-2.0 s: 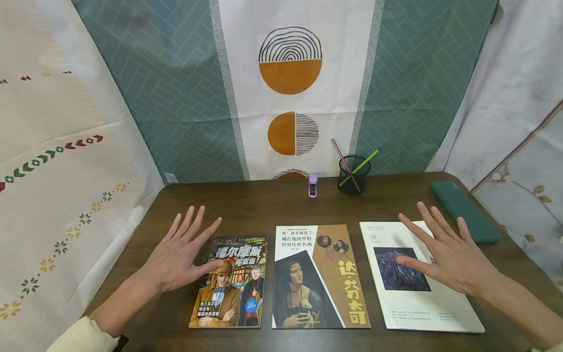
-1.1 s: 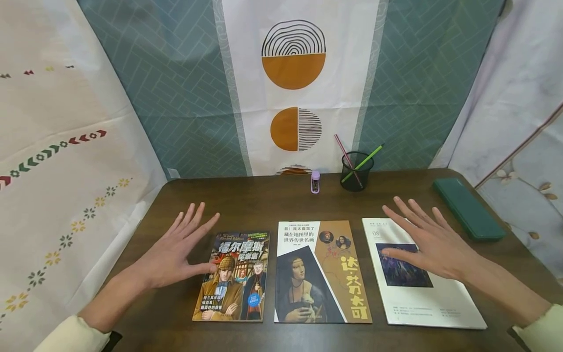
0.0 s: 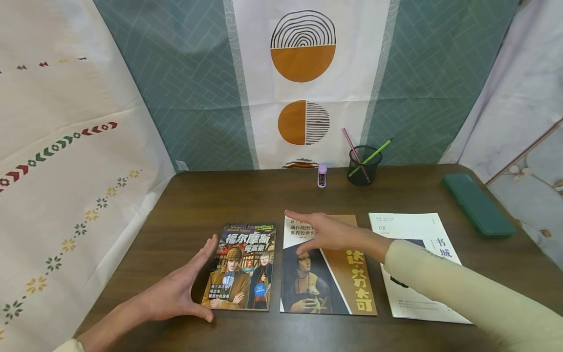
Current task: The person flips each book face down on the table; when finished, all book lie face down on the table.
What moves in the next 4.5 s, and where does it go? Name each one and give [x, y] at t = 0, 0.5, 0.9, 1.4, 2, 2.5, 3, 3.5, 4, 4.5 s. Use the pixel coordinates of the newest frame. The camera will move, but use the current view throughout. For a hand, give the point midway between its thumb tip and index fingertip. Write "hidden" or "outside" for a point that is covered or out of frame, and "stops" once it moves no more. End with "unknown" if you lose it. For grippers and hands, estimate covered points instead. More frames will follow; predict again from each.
small black Sherlock Holmes book: [240, 266] [240, 266] [240, 266] [243, 267] [243, 264] [242, 260] [240, 248] [237, 240] [236, 236] [236, 226]
left hand: [213, 276] [216, 284] [218, 281] [222, 286] [221, 285] [219, 282] [215, 260] [209, 256] [206, 252] [199, 243]
right hand: [288, 233] [271, 232] [265, 233] [263, 237] [263, 238] [263, 239] [263, 236] [263, 227] [263, 226] [263, 221]

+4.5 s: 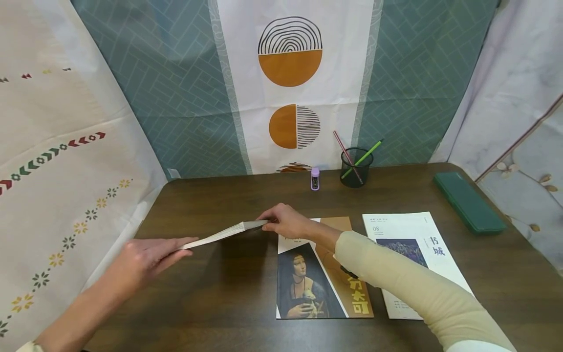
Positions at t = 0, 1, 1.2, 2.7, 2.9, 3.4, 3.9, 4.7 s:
small black Sherlock Holmes book: [227, 233] [223, 219] [221, 220] [234, 239] [234, 241] [235, 245] [238, 246] [239, 249]
left hand: [189, 251] [171, 234] [168, 235] [201, 278] [204, 283] [209, 290] [209, 291] [204, 256]
right hand: [257, 226] [264, 213] [264, 209] [251, 190] [249, 192] [246, 197] [247, 204] [248, 210]

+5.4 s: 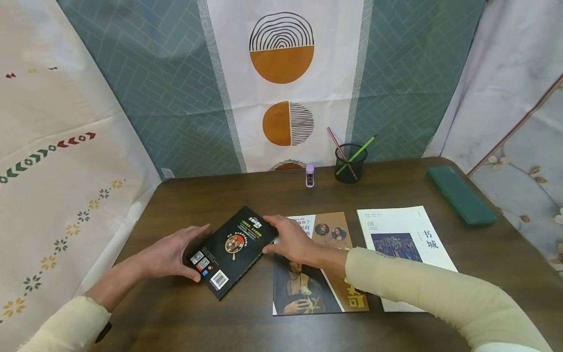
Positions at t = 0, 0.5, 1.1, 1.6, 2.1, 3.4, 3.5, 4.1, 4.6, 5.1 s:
small black Sherlock Holmes book: [232, 247] [232, 249] [230, 253] [229, 259] [231, 262] [232, 268] stops
left hand: [204, 252] [205, 256] [205, 264] [202, 273] [204, 279] [203, 284] [204, 272] [246, 238] [285, 269] [288, 287]
right hand: [259, 233] [264, 235] [260, 230] [256, 231] [256, 231] [253, 233] [254, 228] [293, 215] [323, 222] [336, 222]

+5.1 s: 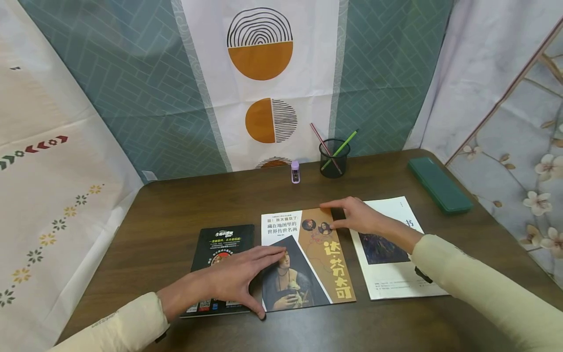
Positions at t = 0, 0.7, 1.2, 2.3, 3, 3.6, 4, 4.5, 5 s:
ochre and white Da Vinci art book: [304, 257] [303, 258] [304, 257] [299, 227] [290, 202] [289, 194] [289, 190] [292, 193] [299, 207]
left hand: [276, 284] [276, 288] [272, 295] [250, 236] [234, 212] [229, 201] [228, 199] [232, 211] [247, 239]
right hand: [322, 217] [325, 223] [325, 224] [326, 215] [341, 205] [344, 199] [345, 191] [347, 174] [340, 163]

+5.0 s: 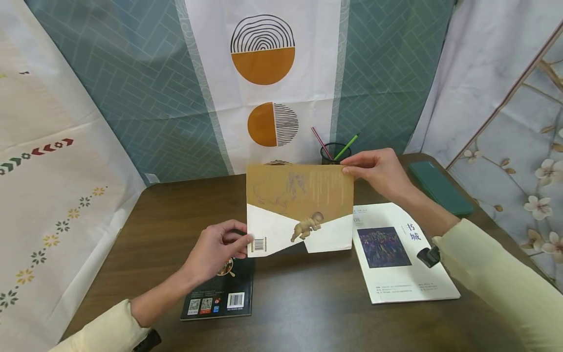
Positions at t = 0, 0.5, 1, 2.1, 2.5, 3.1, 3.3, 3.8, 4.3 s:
ochre and white Da Vinci art book: [300, 209] [303, 227] [304, 237] [307, 247] [307, 250] stops
left hand: [248, 241] [265, 266] [275, 276] [285, 295] [284, 299] [270, 270] [264, 254] [256, 238] [258, 248]
right hand: [341, 167] [322, 169] [311, 178] [301, 192] [299, 198] [302, 206] [306, 213] [318, 223] [340, 231]

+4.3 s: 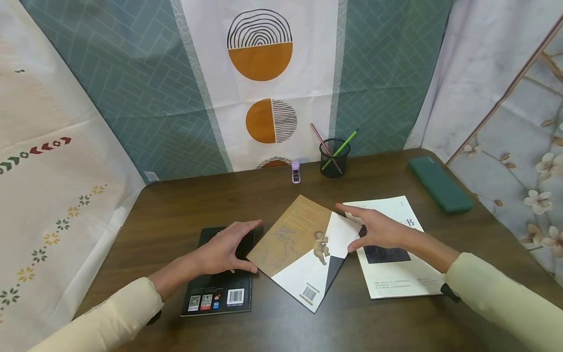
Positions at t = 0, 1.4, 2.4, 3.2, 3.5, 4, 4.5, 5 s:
left hand: [257, 245] [266, 270] [272, 284] [270, 288] [271, 287] [270, 287] [270, 288] [269, 282]
right hand: [339, 228] [341, 226] [334, 222] [329, 222] stops

